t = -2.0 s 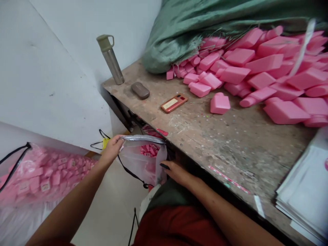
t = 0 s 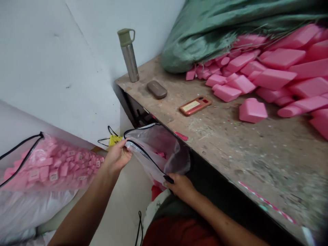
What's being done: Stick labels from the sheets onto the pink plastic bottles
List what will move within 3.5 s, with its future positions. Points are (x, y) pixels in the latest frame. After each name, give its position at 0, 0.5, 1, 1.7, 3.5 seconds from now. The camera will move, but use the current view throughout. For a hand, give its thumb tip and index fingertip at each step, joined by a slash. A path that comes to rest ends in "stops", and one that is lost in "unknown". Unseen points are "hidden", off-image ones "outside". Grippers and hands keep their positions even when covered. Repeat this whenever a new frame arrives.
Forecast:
translucent bag with black trim: (156, 152) (150, 178) (149, 180) (159, 178) (164, 170)
left hand: (126, 136)/(125, 139) (118, 161)/(116, 149) (152, 137)/(151, 133) (141, 120)/(142, 118) (200, 174)/(197, 167)

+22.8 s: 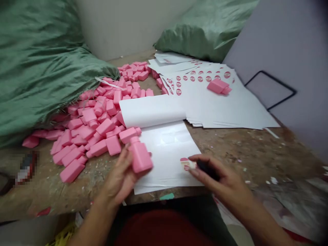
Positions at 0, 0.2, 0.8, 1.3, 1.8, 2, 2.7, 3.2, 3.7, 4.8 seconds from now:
pink plastic bottle: (140, 156) (160, 159) (164, 158) (165, 151) (170, 155) (169, 156) (166, 152) (164, 151) (179, 164) (173, 166)
black handled tool: (205, 168) (190, 182) (224, 159) (201, 162) (199, 160) (198, 161) (197, 161) (210, 185) (221, 165) (193, 162)
pink and cream label: (185, 164) (185, 164) (185, 164) (185, 164) (185, 164) (185, 164) (184, 165) (184, 169) (198, 172) (175, 165)
left hand: (131, 150)/(131, 142) (159, 160)/(153, 147) (159, 152)/(157, 148) (174, 149)/(166, 140) (177, 153)/(169, 141) (176, 152)/(169, 141) (171, 147)/(169, 141) (167, 144)/(167, 141) (168, 145)/(175, 144) (166, 149)/(170, 147)
right hand: (187, 168)/(185, 162) (171, 180)/(169, 162) (204, 157)/(202, 149) (195, 159)/(194, 161) (193, 156)/(193, 161) (192, 157)/(193, 162) (191, 158)/(190, 162) (196, 182)/(186, 171) (198, 161)/(201, 162) (180, 157)/(183, 153)

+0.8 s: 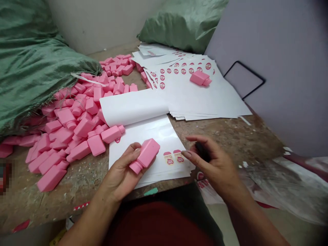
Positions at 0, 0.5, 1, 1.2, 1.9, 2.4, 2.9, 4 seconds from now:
pink plastic bottle: (146, 155) (147, 148) (154, 151) (153, 152) (150, 148) (149, 147) (161, 160) (154, 162)
black handled tool: (202, 151) (184, 155) (182, 153) (182, 154) (181, 155) (190, 176) (196, 157) (171, 157)
pink and cream label: (169, 159) (169, 159) (169, 159) (169, 159) (169, 159) (169, 163) (177, 166) (157, 161)
left hand: (140, 150)/(139, 145) (155, 145)/(149, 136) (159, 149)/(153, 137) (159, 148)/(154, 137) (154, 143)/(154, 137) (150, 140)/(152, 137) (149, 141)/(158, 140) (146, 147)/(153, 143)
right hand: (184, 150)/(183, 142) (178, 152)/(177, 154) (177, 150)/(177, 155) (176, 150)/(177, 155) (175, 152)/(174, 156) (178, 175)/(170, 165) (176, 155)/(180, 156) (160, 153)/(162, 149)

